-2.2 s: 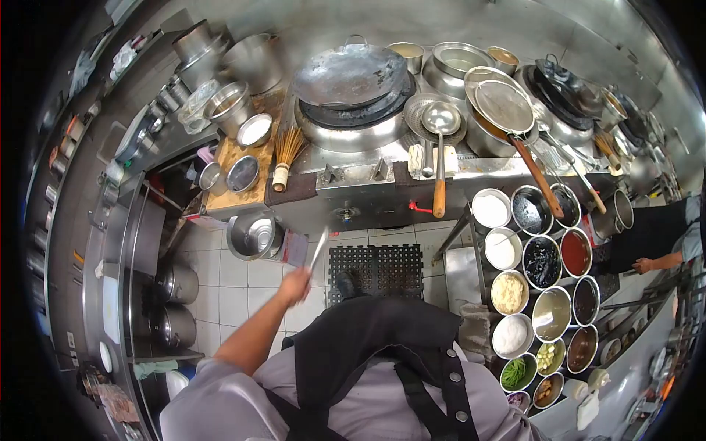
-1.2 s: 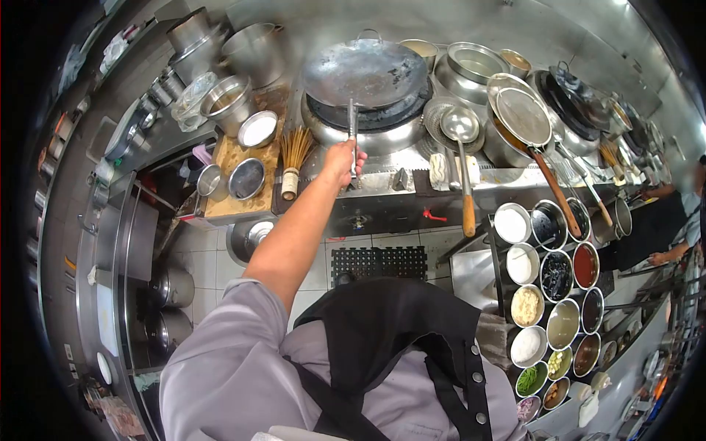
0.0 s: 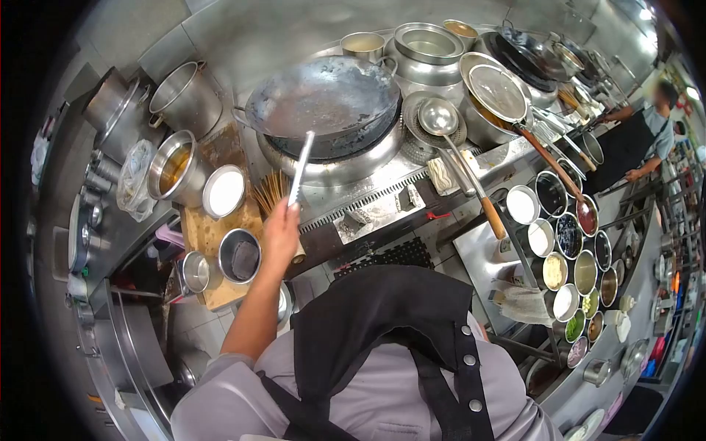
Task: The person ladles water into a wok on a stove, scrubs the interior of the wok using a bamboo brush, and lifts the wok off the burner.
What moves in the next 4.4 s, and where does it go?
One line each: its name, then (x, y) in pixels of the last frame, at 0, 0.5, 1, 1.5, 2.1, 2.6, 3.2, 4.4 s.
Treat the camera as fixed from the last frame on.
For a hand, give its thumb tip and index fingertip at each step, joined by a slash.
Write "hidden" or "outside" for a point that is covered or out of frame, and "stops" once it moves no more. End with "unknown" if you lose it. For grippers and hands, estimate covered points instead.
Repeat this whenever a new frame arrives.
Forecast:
large dark two-handled wok: (321, 99) (330, 87) (332, 82) (328, 84) (327, 86) (329, 88) (328, 87) (330, 81)
steel ladle with wooden handle: (463, 163) (463, 163) (463, 163) (466, 157) (376, 117) (359, 119) (365, 125) (397, 118)
metal wok-gripping tongs: (301, 169) (278, 153) (294, 164) (269, 127) (277, 129) (265, 122) (279, 131) (287, 133)
left hand: (292, 204)/(294, 201) (273, 177)/(273, 180) (290, 186)/(288, 190) (265, 145)/(263, 152) (269, 142)/(270, 151) (259, 130)/(259, 140) (275, 140)/(272, 146) (279, 146)/(277, 152)
right hand: (462, 318)/(463, 312) (469, 282)/(471, 272) (482, 268)/(482, 263) (486, 191)/(478, 181) (414, 145)/(404, 125) (387, 134)/(373, 118) (407, 134)/(386, 117) (456, 126)/(428, 109)

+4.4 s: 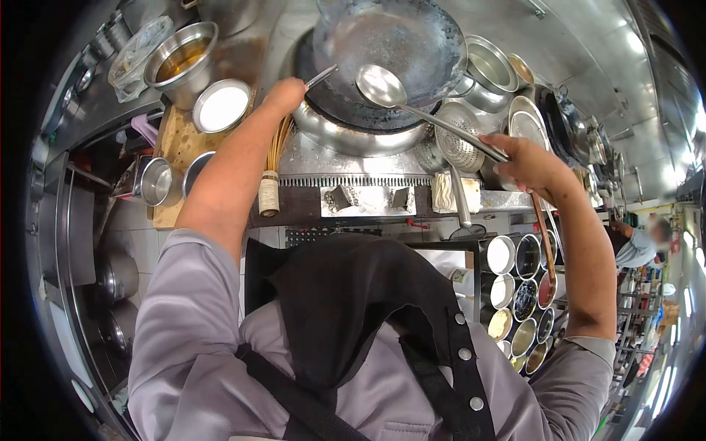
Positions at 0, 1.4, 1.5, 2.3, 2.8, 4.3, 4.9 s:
large dark two-handled wok: (389, 50) (390, 48) (388, 48) (392, 63) (389, 62) (368, 58) (368, 58)
steel ladle with wooden handle: (441, 123) (491, 200) (488, 206) (477, 215) (477, 214) (462, 87) (451, 111)
metal wok-gripping tongs: (320, 77) (460, 141) (467, 134) (344, 137) (348, 140) (292, 101) (286, 101)
left hand: (305, 86)/(299, 90) (449, 145)/(455, 156) (461, 134)/(467, 147) (326, 152)/(326, 159) (334, 156)/(335, 164) (277, 125)/(283, 131) (273, 126)/(280, 135)
right hand: (504, 170)/(485, 137) (494, 261)/(498, 240) (494, 265)/(497, 243) (485, 272)/(488, 250) (485, 269)/(487, 248) (499, 133)/(490, 106) (485, 146)/(471, 124)

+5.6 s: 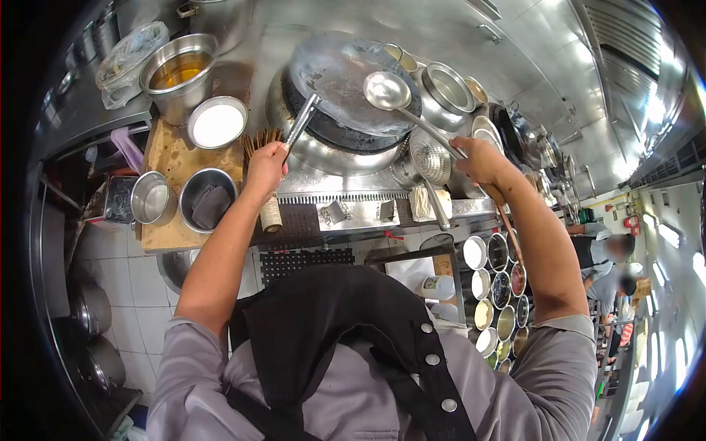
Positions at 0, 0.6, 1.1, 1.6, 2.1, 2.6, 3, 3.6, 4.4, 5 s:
steel ladle with wooden handle: (428, 129) (424, 147) (434, 120) (433, 118) (429, 126) (497, 156) (472, 230) (472, 250) (466, 225) (384, 109)
metal wok-gripping tongs: (301, 121) (303, 121) (303, 123) (304, 125) (303, 126) (309, 171) (283, 321) (292, 318) (360, 147) (351, 167)
left hand: (286, 143)/(291, 154) (288, 144)/(294, 152) (289, 144)/(295, 151) (289, 145)/(294, 152) (290, 146)/(293, 156) (293, 196)/(296, 205) (281, 337)/(278, 343) (295, 340)/(294, 346) (345, 169)/(339, 161) (329, 184)/(328, 176)
right hand: (463, 165)/(454, 143) (455, 176)/(446, 156) (465, 152)/(457, 137) (460, 142)/(450, 129) (457, 158)/(448, 143) (502, 203)/(502, 182) (474, 262)/(473, 245) (475, 288)/(473, 270) (467, 258)/(468, 234) (404, 149)/(403, 124)

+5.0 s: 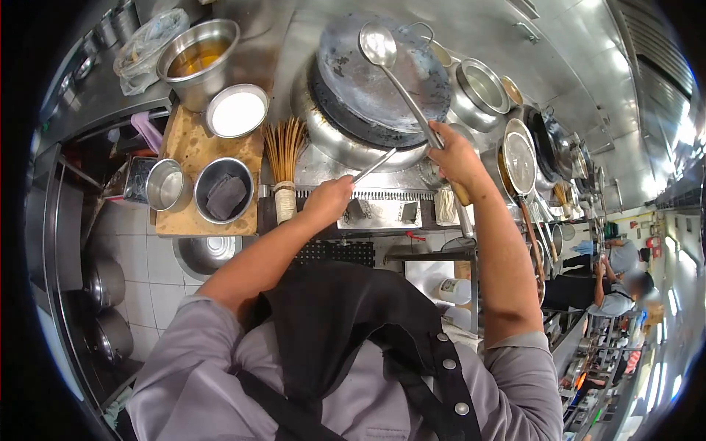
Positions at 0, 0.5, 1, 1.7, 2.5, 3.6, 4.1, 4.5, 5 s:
steel ladle with wooden handle: (413, 107) (411, 106) (409, 120) (449, 165) (435, 158) (403, 116) (419, 131) (427, 132) (485, 168)
metal wok-gripping tongs: (374, 165) (372, 135) (356, 157) (335, 145) (348, 131) (349, 133) (349, 133) (350, 132) (346, 141)
left hand: (349, 182)/(350, 173) (350, 158)/(351, 144) (334, 177)/(334, 168) (321, 171)/(319, 166) (338, 149)/(335, 160) (340, 146)/(338, 150) (343, 147)/(342, 155) (343, 145)/(341, 154) (337, 157)/(338, 161)
right hand: (431, 152)/(432, 124) (431, 153)/(430, 124) (438, 160)/(428, 131) (453, 222)/(459, 197) (452, 212)/(452, 186) (427, 156)/(422, 130) (444, 165)/(439, 140) (449, 172)/(444, 145) (481, 221)/(487, 196)

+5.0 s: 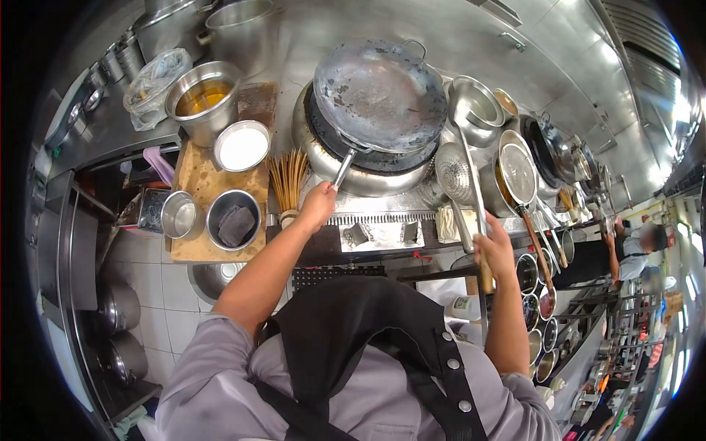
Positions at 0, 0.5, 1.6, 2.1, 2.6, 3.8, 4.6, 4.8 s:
large dark two-handled wok: (381, 96) (396, 104) (418, 123) (402, 115) (392, 106) (385, 102) (396, 106) (410, 111)
steel ladle with wooden handle: (474, 182) (476, 230) (487, 232) (484, 231) (467, 182) (425, 157) (481, 184) (494, 218)
metal wok-gripping tongs: (343, 170) (346, 176) (415, 186) (342, 174) (355, 168) (351, 167) (367, 185) (409, 194)
left hand: (336, 185)/(337, 189) (339, 194)/(344, 199) (410, 200)/(411, 209) (339, 186)/(341, 197) (348, 182)/(350, 193) (345, 182)/(346, 193) (360, 197)/(362, 206) (401, 204)/(403, 215)
right hand: (474, 233)/(479, 209) (480, 265)/(487, 245) (459, 310)/(451, 304) (502, 254)/(488, 254) (482, 236)/(480, 216) (450, 185)/(441, 163) (489, 229)/(492, 206) (494, 260)/(498, 241)

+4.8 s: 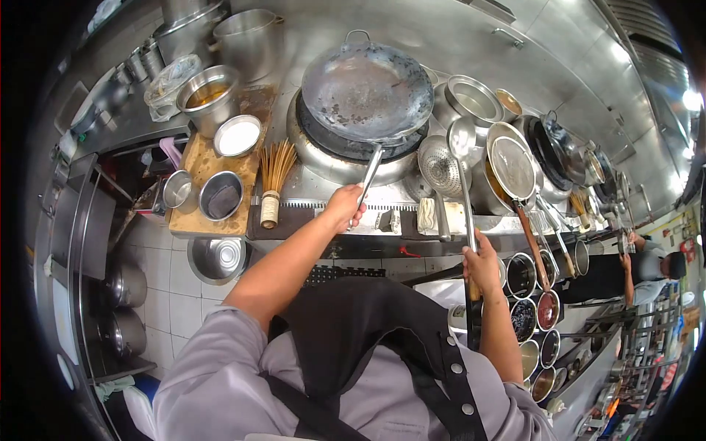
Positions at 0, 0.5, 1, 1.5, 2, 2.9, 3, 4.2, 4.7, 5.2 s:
large dark two-handled wok: (367, 93) (378, 95) (371, 93) (365, 93) (365, 94) (394, 102) (396, 104) (362, 95) (370, 99) (397, 106)
steel ladle with wooden handle: (467, 201) (464, 227) (461, 203) (411, 138) (451, 160) (463, 217) (463, 217) (467, 161) (463, 187) (475, 200)
metal wok-gripping tongs: (371, 172) (387, 177) (373, 167) (369, 166) (360, 170) (373, 180) (371, 171) (308, 145) (272, 109) (409, 186)
left hand: (361, 182)/(365, 194) (379, 183)/(385, 195) (368, 178)/(373, 188) (364, 178)/(368, 187) (352, 178)/(357, 187) (370, 182)/(376, 192) (365, 181)/(372, 189) (305, 171)/(305, 171) (268, 126)/(267, 132) (397, 196)/(401, 204)
right hand: (465, 246)/(473, 226) (467, 265)/(472, 249) (464, 253)/(470, 234) (434, 164)/(428, 147) (463, 206)/(466, 184) (465, 272)/(447, 275) (435, 294)/(425, 297) (463, 217)/(473, 197) (459, 257)/(469, 234) (472, 287)/(483, 261)

